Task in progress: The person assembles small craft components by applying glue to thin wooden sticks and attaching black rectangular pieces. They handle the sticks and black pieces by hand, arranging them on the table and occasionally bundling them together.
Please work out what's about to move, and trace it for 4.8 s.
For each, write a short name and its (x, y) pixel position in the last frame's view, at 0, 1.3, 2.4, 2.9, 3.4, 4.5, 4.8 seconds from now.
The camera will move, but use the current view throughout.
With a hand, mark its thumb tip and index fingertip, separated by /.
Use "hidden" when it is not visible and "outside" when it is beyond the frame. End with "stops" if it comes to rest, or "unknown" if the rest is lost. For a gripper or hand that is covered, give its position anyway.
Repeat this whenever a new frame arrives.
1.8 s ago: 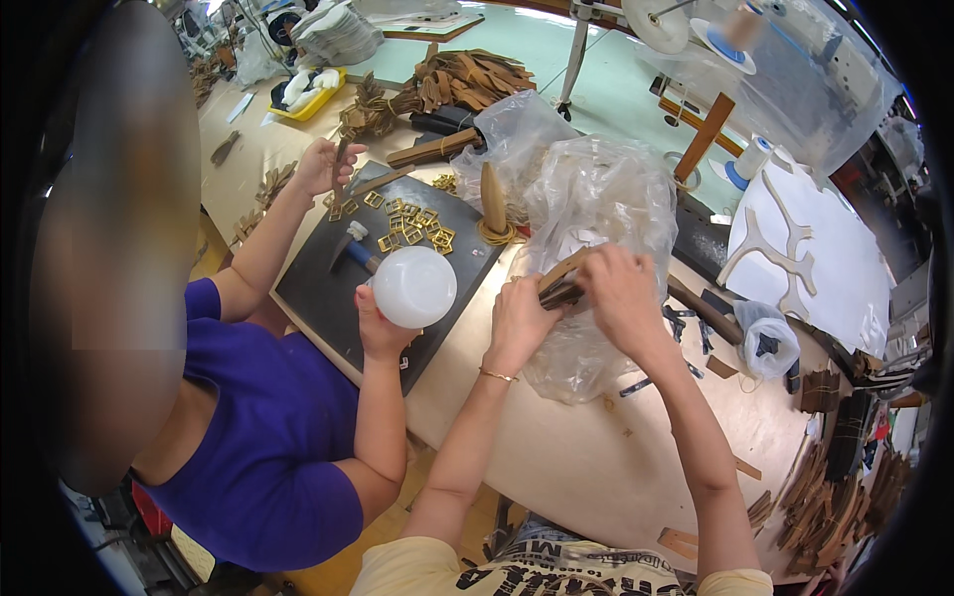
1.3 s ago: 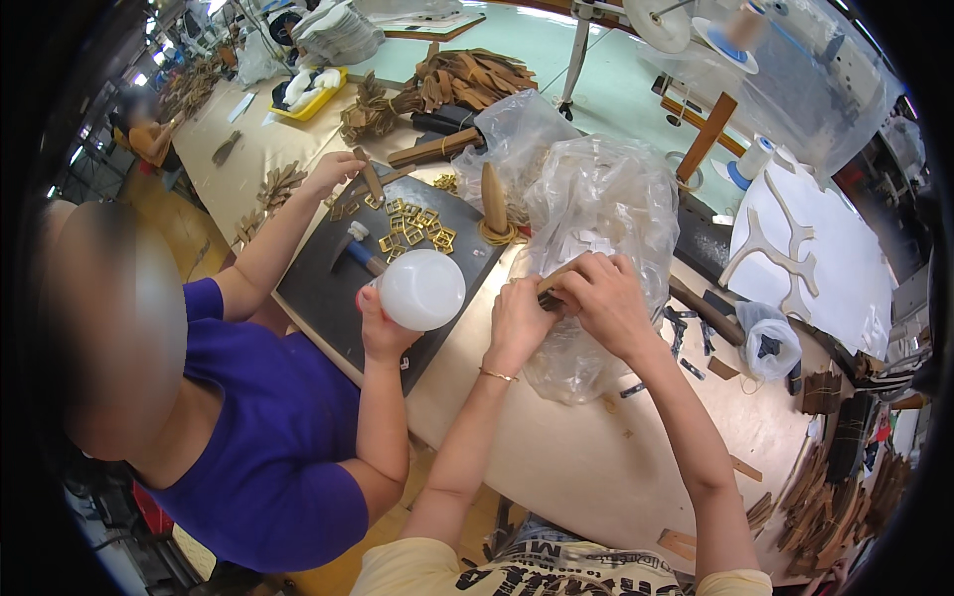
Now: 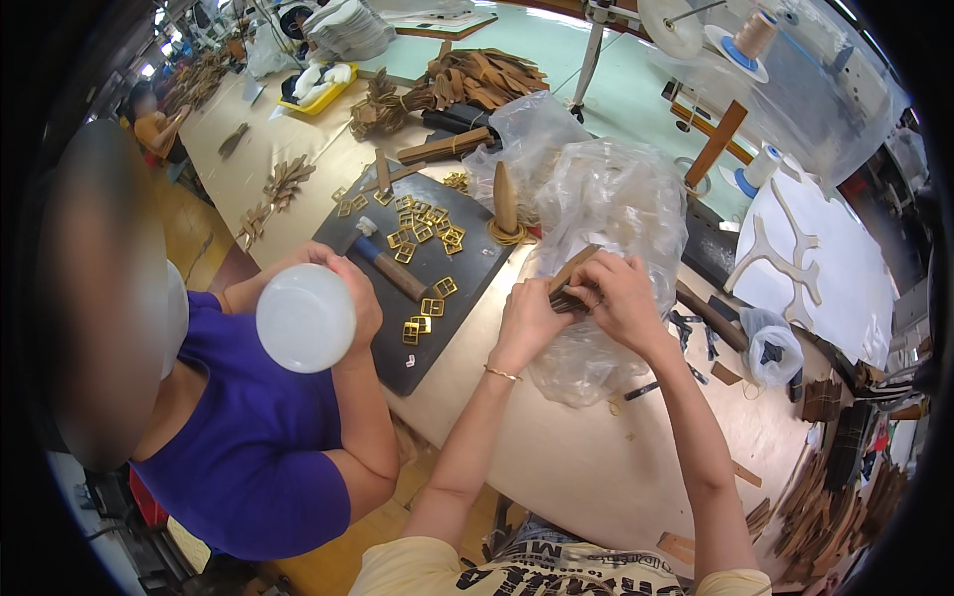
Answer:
bundle of brown strips: (568, 288) (564, 284) (575, 303) (581, 298) (588, 298) (644, 332) (677, 407)
left hand: (580, 313)/(563, 297) (572, 308)/(553, 295) (569, 328)/(570, 302) (565, 303)/(570, 267) (576, 292)/(570, 261) (626, 356)/(655, 354) (663, 438)/(679, 423)
right hand: (575, 291)/(579, 287) (590, 277)/(592, 263) (598, 303)/(567, 287) (603, 301)/(577, 291) (615, 307)/(589, 288) (665, 359)/(662, 336) (688, 439)/(699, 424)

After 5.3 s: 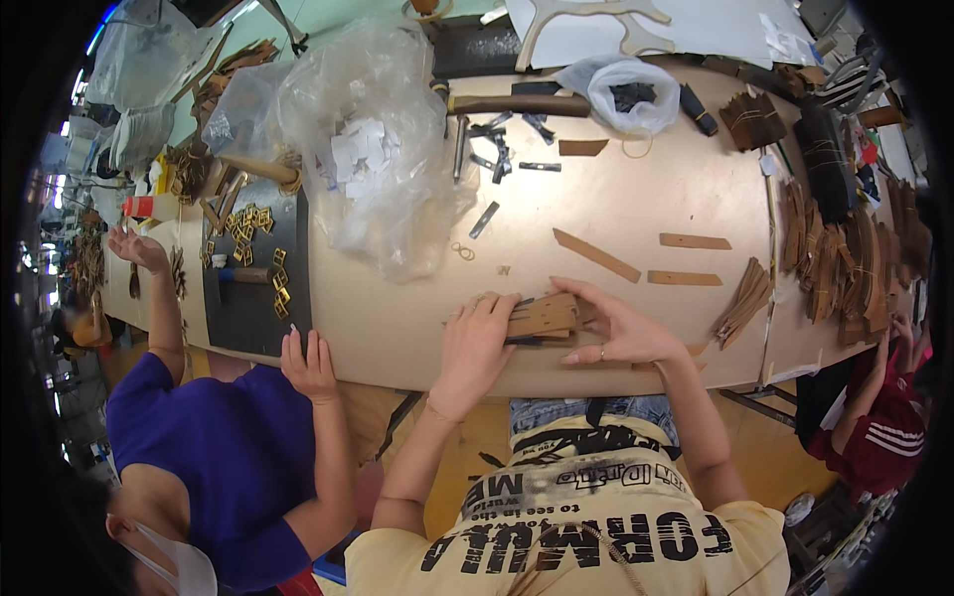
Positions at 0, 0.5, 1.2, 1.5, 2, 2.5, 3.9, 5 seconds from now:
bundle of brown strips: (534, 319) (548, 328) (556, 267) (538, 266) (531, 283) (476, 295) (517, 291) (518, 288)
brown slant-ended strip: (596, 255) (596, 255) (596, 255) (596, 255) (596, 255) (593, 253) (670, 207) (670, 207)
left hand: (507, 339)/(518, 298) (530, 315)/(555, 286) (504, 311)/(443, 243) (544, 333)/(540, 261) (557, 315)/(557, 292) (488, 310)/(494, 283) (533, 296)/(544, 269) (529, 290)/(541, 265)
right hand: (567, 362)/(552, 278) (549, 370)/(559, 256) (544, 320)/(544, 299) (533, 334)/(528, 310) (516, 375)/(509, 337) (606, 275)/(618, 262) unknown

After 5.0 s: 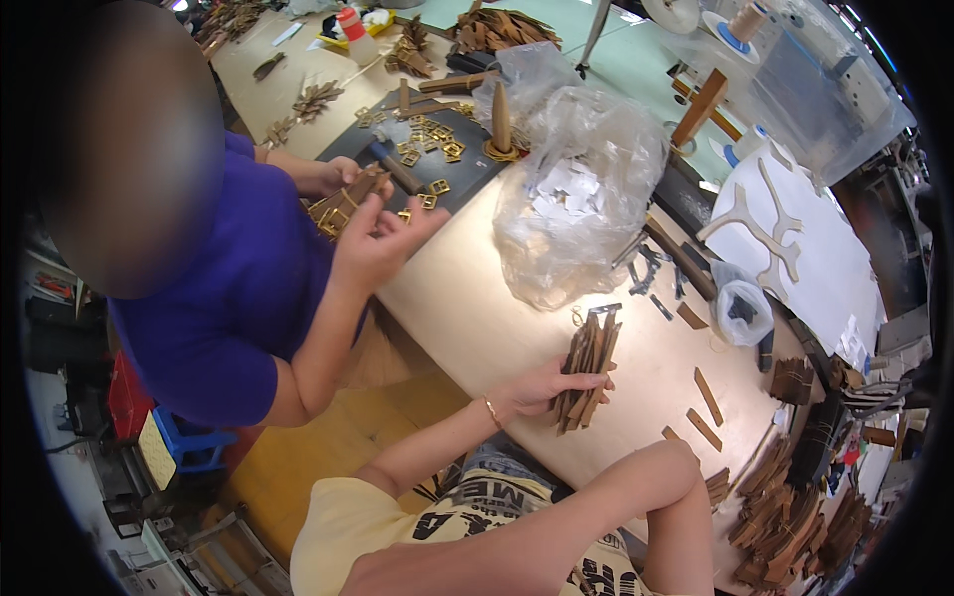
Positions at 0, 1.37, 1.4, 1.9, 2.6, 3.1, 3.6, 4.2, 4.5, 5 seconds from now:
bundle of brown strips: (587, 370) (624, 383) (623, 382) (582, 349) (586, 371) (586, 368) (589, 367) (584, 366) stops
left hand: (600, 376)/(610, 367) (594, 391)/(630, 361) (592, 388)/(630, 359) (585, 377)/(590, 358) (586, 402)/(596, 384) (590, 403)/(597, 374) (595, 399)/(600, 373) (592, 389)/(598, 370) stops
right hand: outside (616, 396)/(661, 353) (616, 394)/(660, 353) (647, 427)/(659, 415) (611, 394)/(628, 370) (608, 387)/(614, 365) (613, 386)/(618, 364) (616, 386)/(620, 365) (618, 385)/(621, 364) (611, 381)/(615, 361)

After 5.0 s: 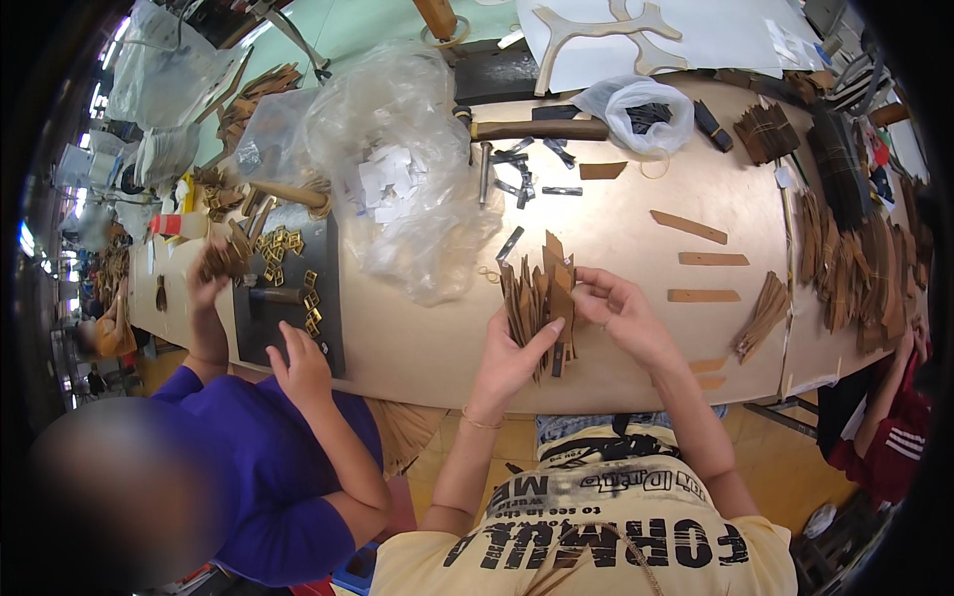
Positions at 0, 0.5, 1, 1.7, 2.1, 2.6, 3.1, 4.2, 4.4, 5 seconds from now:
bundle of brown strips: (531, 308) (483, 324) (458, 346) (484, 340) (488, 340) (491, 337) (489, 329) (521, 322) (509, 311) (493, 319)
long brown leather strip: (558, 286) (500, 290) (453, 308) (351, 314) (355, 311) (378, 304) (395, 280) (588, 314) (597, 320) (634, 343)
short brown leather piece with black back: hidden hidden (460, 313) (356, 318) (360, 316) (383, 309) hidden (588, 311) (596, 314) (631, 336)
small black rectangular piece: (558, 359) (530, 348) (490, 358) (388, 349) (393, 350) (416, 342) hidden (597, 356) (607, 360) (655, 382)
left hand: (558, 322)/(553, 297) (518, 328)/(507, 309) (477, 335)/(473, 317) (497, 333)/(490, 323) (499, 330)/(492, 320) (501, 330)/(489, 315) (504, 330)/(486, 312) (528, 342)/(510, 318) (514, 339)/(487, 305) (620, 326)/(625, 320)
right hand: (571, 302)/(565, 276) (514, 312)/(523, 291) (471, 318)/(478, 310) (350, 318)/(353, 293) (349, 308)/(356, 289) (367, 296)/(376, 284) (392, 283)/(395, 271) (585, 313)/(587, 292) (594, 320)/(598, 309) (644, 347)/(644, 331)

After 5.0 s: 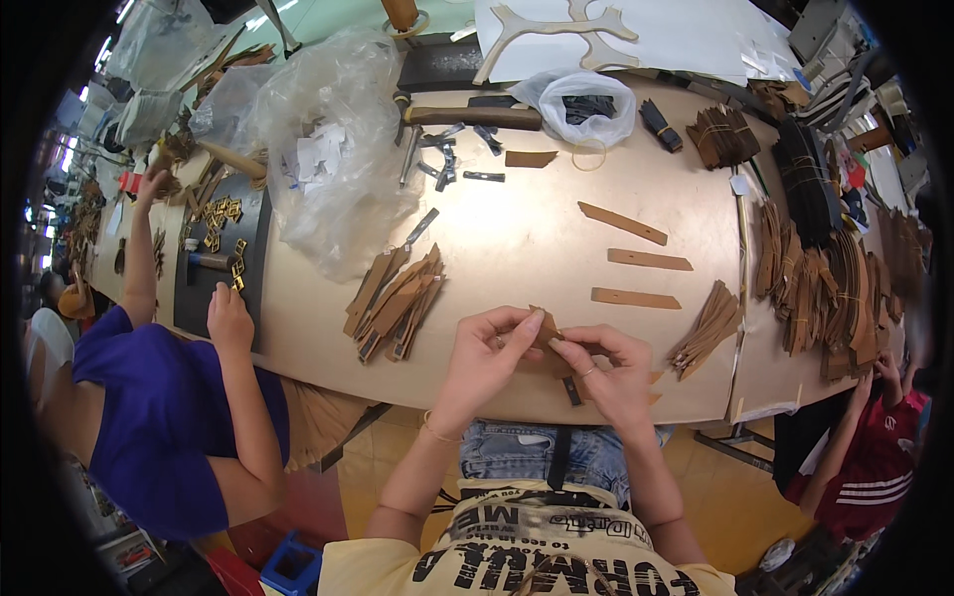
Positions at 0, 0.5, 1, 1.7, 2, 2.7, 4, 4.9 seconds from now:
brown slant-ended strip: (622, 223) (622, 223) (622, 223) (616, 227) (609, 400) (601, 399) hidden hidden
brown slant-ended strip: (648, 259) (648, 259) (623, 290) (613, 227) (605, 400) (596, 399) hidden hidden
brown slant-ended strip: (637, 298) (637, 298) (619, 302) (610, 227) (603, 400) (594, 398) hidden hidden
pair of tan strips: (654, 386) (654, 386) (654, 386) (654, 386) (654, 386) (605, 392) (721, 354) (721, 354)
long brown leather strip: (549, 343) (494, 328) (500, 283) (507, 296) (513, 312) (526, 304) (487, 308) (516, 315)
short brown leather piece with black back: (546, 334) (482, 323) hidden hidden hidden hidden (490, 304) (524, 313)
small black rectangular piece: (571, 389) (504, 365) hidden hidden hidden hidden (496, 356) (520, 354)
left hand: (532, 320)/(541, 317) (476, 301)/(477, 303) (533, 319)/(529, 286) (531, 326)/(529, 299) (511, 311)/(509, 281) (540, 320)/(541, 290) (452, 305)/(452, 289) (516, 302)/(519, 305)
right hand: (559, 347)/(562, 331) (635, 328)/(650, 310) (623, 324)/(643, 294) (609, 248)/(626, 234) (615, 394)/(617, 373) (618, 408)/(619, 396) (510, 308)/(520, 289) (532, 324)/(542, 312)

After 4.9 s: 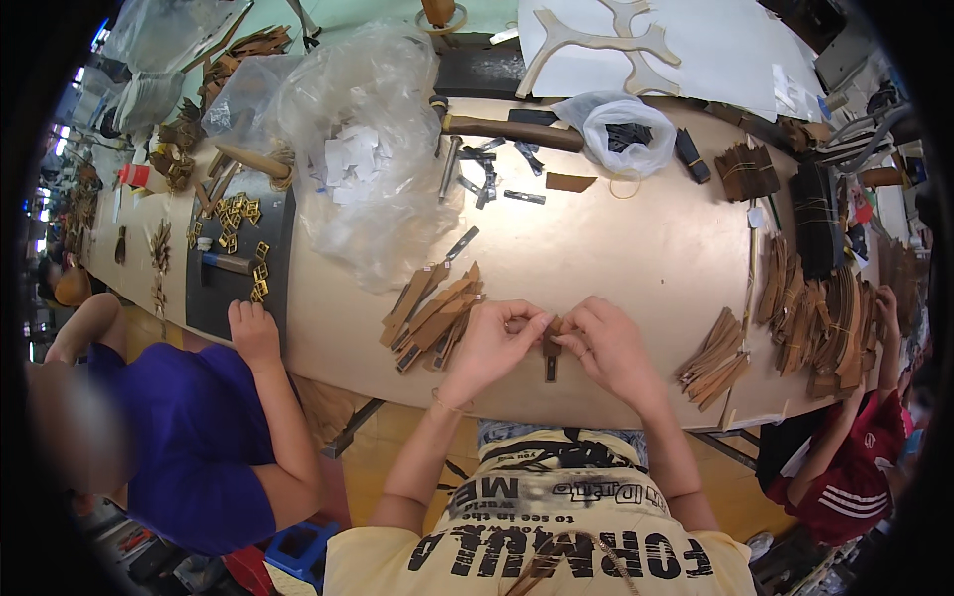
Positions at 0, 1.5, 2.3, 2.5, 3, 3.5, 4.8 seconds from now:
long brown leather strip: (553, 337) (558, 330) (551, 313) (551, 313) (551, 313) (551, 313) (568, 344)
short brown leather piece with black back: (555, 329) (611, 376) (622, 340) (610, 340) (584, 326) (610, 352) (666, 285)
small black rectangular piece: (550, 367) (577, 368) (593, 359) (582, 358) (569, 352) (586, 380) (560, 347)
left hand: (548, 319)/(549, 320) (540, 303)/(537, 305) (535, 295)/(524, 266) (548, 333)/(543, 315) (570, 354)/(576, 351) (573, 386)/(582, 378) (555, 355)/(554, 344)
right hand: (562, 340)/(571, 330) (629, 388)/(640, 378) (638, 326)/(637, 315) (627, 327)/(628, 314) (604, 350)/(611, 324) (634, 336)/(634, 328) (576, 359)/(573, 339)

